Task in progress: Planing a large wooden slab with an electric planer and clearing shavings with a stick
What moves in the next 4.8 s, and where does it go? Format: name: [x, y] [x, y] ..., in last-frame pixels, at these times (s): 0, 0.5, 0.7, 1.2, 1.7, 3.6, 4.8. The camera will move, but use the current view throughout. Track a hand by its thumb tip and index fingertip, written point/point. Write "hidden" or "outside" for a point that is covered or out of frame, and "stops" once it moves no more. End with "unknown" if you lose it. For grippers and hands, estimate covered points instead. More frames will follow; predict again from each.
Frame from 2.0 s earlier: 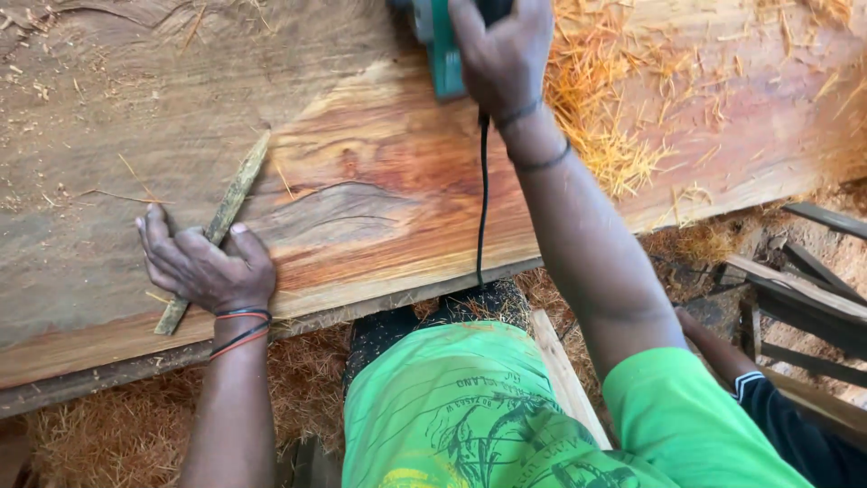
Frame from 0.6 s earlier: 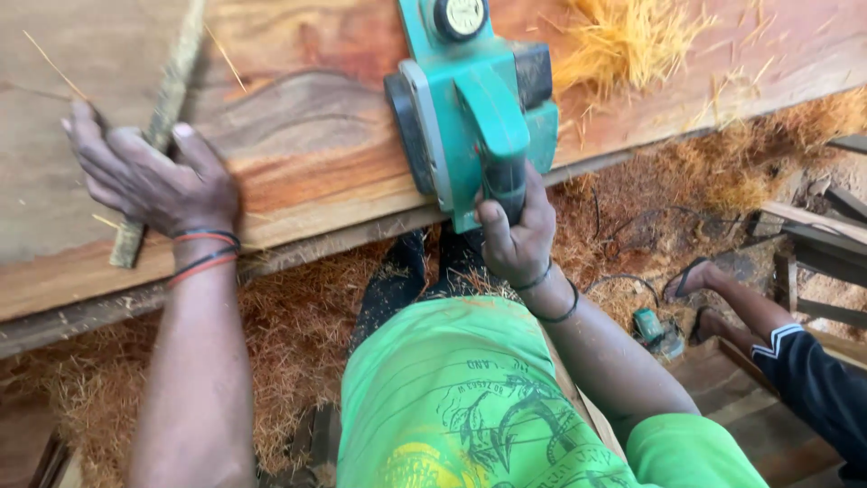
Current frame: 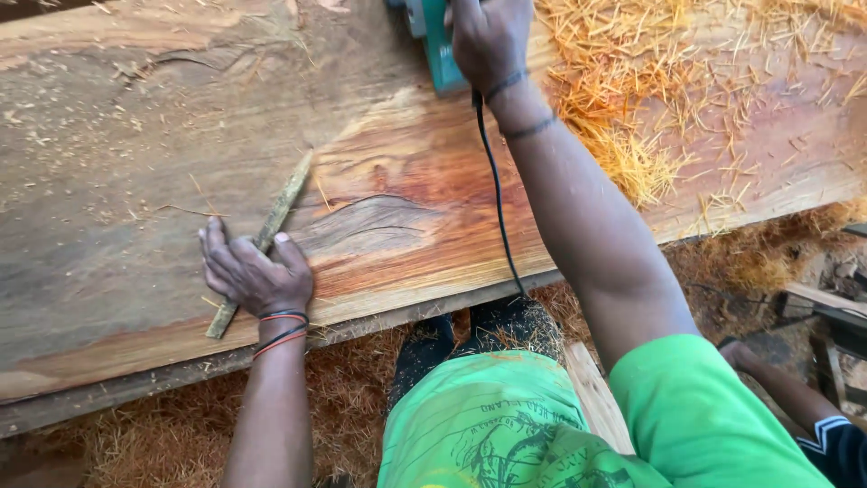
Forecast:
teal electric planer: [436, 24] [510, 188] [528, 249] outside [514, 99] [512, 137] [576, 242]
pointed wooden stick: [264, 241] [263, 239] [261, 239] [260, 242] [265, 240] [263, 229] [236, 242]
left hand: [276, 236]/[249, 241] [279, 234]/[255, 241] [279, 232]/[255, 240] [273, 237]/[247, 241] [277, 236]/[252, 240] [273, 230]/[231, 218] [257, 218]/[237, 231]
right hand: outside/[452, 32] [529, 253]/[524, 248] [546, 323]/[540, 301] [492, 3]/[491, 4] [530, 138]/[521, 128] [545, 131]/[530, 144] [613, 243]/[586, 250]

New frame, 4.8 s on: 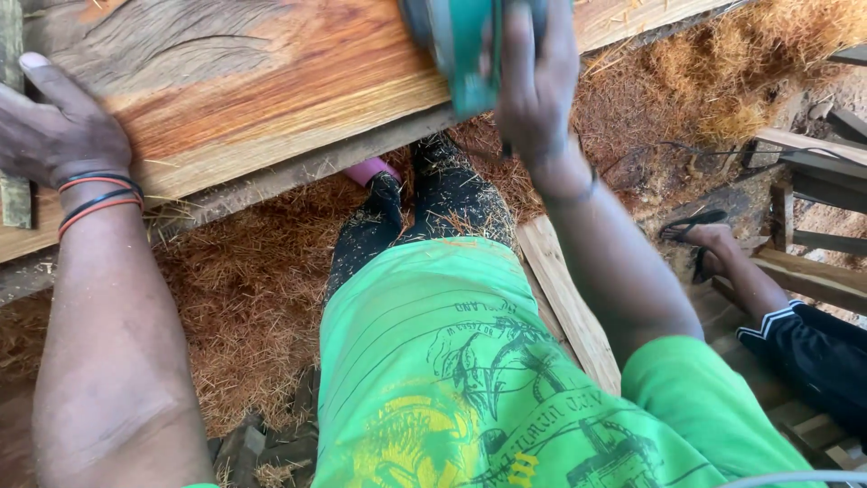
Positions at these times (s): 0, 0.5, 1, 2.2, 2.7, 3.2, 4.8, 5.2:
teal electric planer: [467, 30] [489, 2] [531, 24] hidden outside outside hidden [402, 140]
pointed wooden stick: [12, 102] [13, 86] hidden [13, 58] [10, 56] [19, 69] [22, 65] [15, 49]
left hand: [28, 61]/[14, 87] [31, 67]/outside unknown
right hand: [515, 18]/[487, 46] [515, 54]/[502, 44] [566, 79]/[532, 65] unknown

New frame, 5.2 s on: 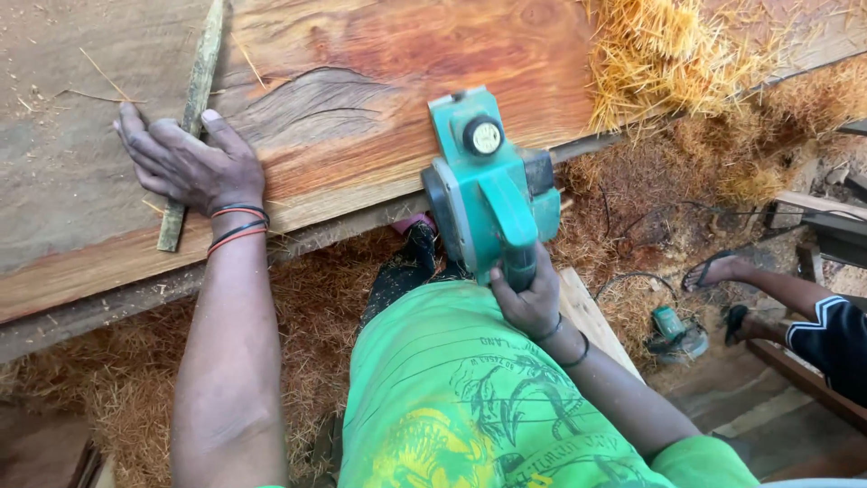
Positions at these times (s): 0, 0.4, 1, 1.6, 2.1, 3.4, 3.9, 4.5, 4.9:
teal electric planer: [493, 194] outside outside outside outside outside outside outside outside
pointed wooden stick: [192, 119] [190, 123] [193, 131] [481, 83] outside outside outside outside outside
left hand: [205, 115]/[173, 123] [202, 110]/[180, 128] [207, 120]/[184, 135] [508, 114]/[527, 127] outside outside outside outside outside
right hand: [495, 268]/[513, 245] [449, 61]/outside outside [507, 187]/[493, 137] outside outside outside outside outside

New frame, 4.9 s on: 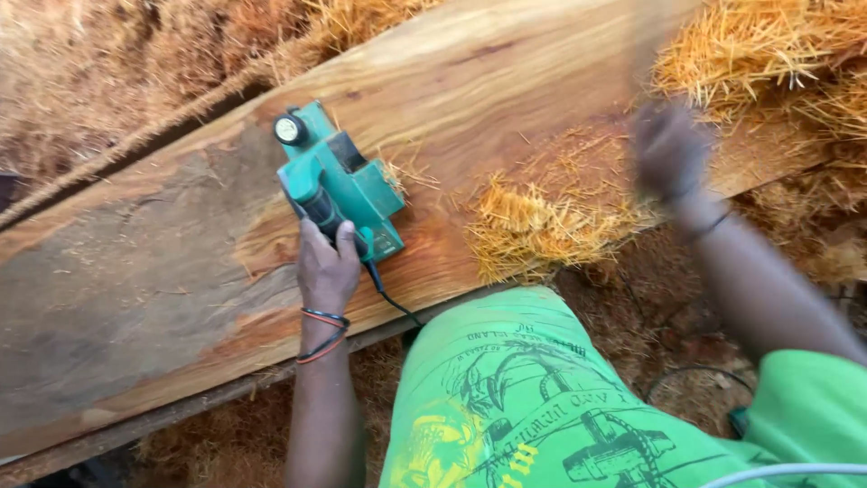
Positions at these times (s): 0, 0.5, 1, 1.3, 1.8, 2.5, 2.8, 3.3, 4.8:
teal electric planer: [337, 183] [342, 200] [342, 200] [338, 197] [439, 285] [596, 381] [484, 289] [398, 112] [377, 70]
pointed wooden stick: [642, 95] [830, 153] [308, 321] [152, 432] [154, 290] [399, 360] [187, 273] [217, 275] [214, 275]
left hand: [346, 225]/[312, 220] [343, 248]/[298, 235] [319, 322]/[340, 309] [190, 416]/[192, 408] [173, 310]/[180, 312] [374, 371]/[375, 374] [212, 298]/[194, 298] [231, 288]/[203, 292] [228, 289]/[203, 292]
right hand: [649, 125]/[647, 134] [822, 133]/[837, 138] [358, 319]/[358, 293] [344, 230]/[353, 193] [448, 319]/[465, 284] [581, 429]/[605, 418] [496, 336]/[514, 311] [417, 162]/[434, 133] [381, 58]/[395, 59]

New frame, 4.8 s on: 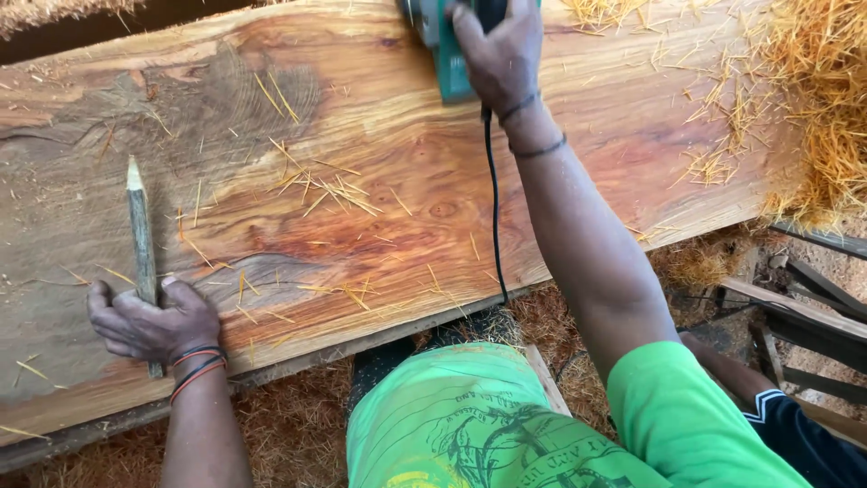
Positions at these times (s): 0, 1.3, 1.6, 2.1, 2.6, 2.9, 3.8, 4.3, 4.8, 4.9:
teal electric planer: [454, 27] [439, 238] [452, 308] [384, 80] [356, 109] [412, 302] [312, 94] [404, 325] [288, 96] [284, 92]
right hand: [459, 12]/[477, 19] [440, 300]/[459, 280] [452, 370]/[469, 356] [394, 136]/[421, 95] [381, 73]/[393, 93] [429, 361]/[439, 343] [335, 69]/[342, 62] [430, 381]/[428, 361] [328, 68]/[341, 94] [328, 69]/[340, 96]

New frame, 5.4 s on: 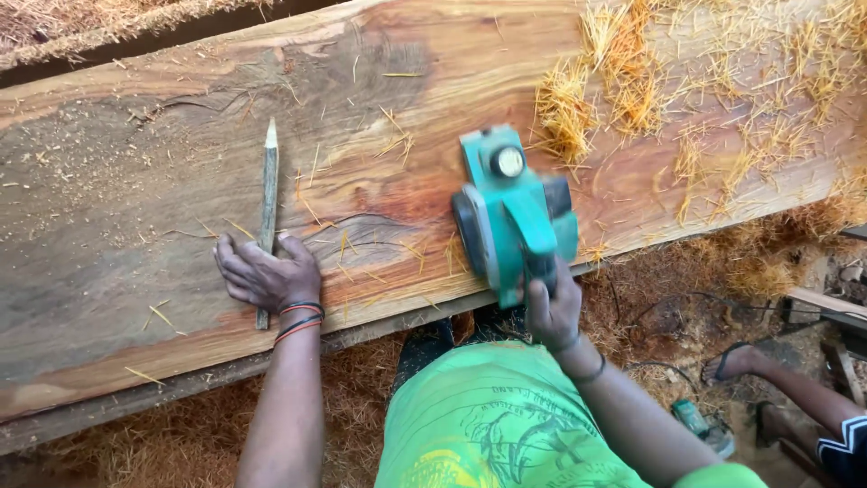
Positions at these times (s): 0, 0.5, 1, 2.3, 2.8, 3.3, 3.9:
teal electric planer: [515, 217] [480, 17] [508, 103] [572, 125] outside [611, 179] outside
left hand: [281, 241]/[259, 248] [278, 245]/[237, 242] [281, 247]/[257, 252] [277, 247]/[255, 252] stops
right hand: [535, 274]/[530, 272] [498, 9]/[486, 43] [521, 146]/[526, 154] [582, 174]/[581, 181] outside/[574, 7] [631, 232]/[623, 232] outside/[613, 13]

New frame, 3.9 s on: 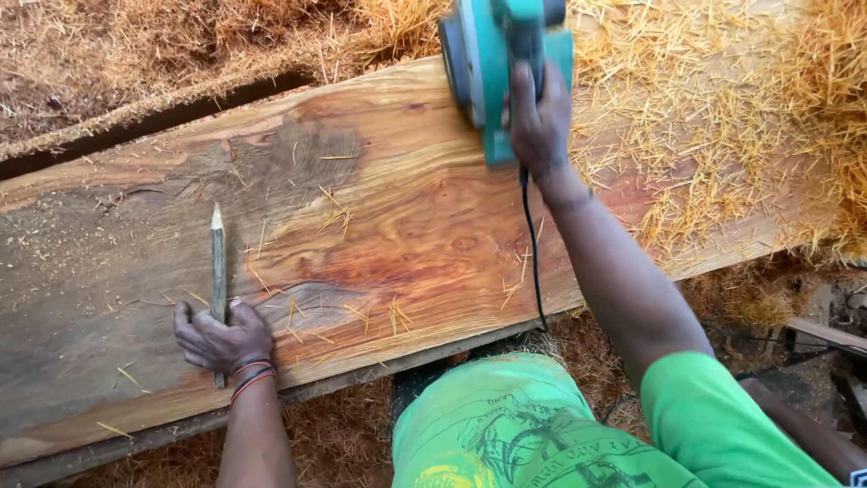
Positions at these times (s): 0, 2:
teal electric planer: [504, 57] [580, 300]
left hand: [234, 307]/[204, 311] [244, 291]/[244, 289]
right hand: [523, 72]/[518, 94] [585, 335]/[583, 332]

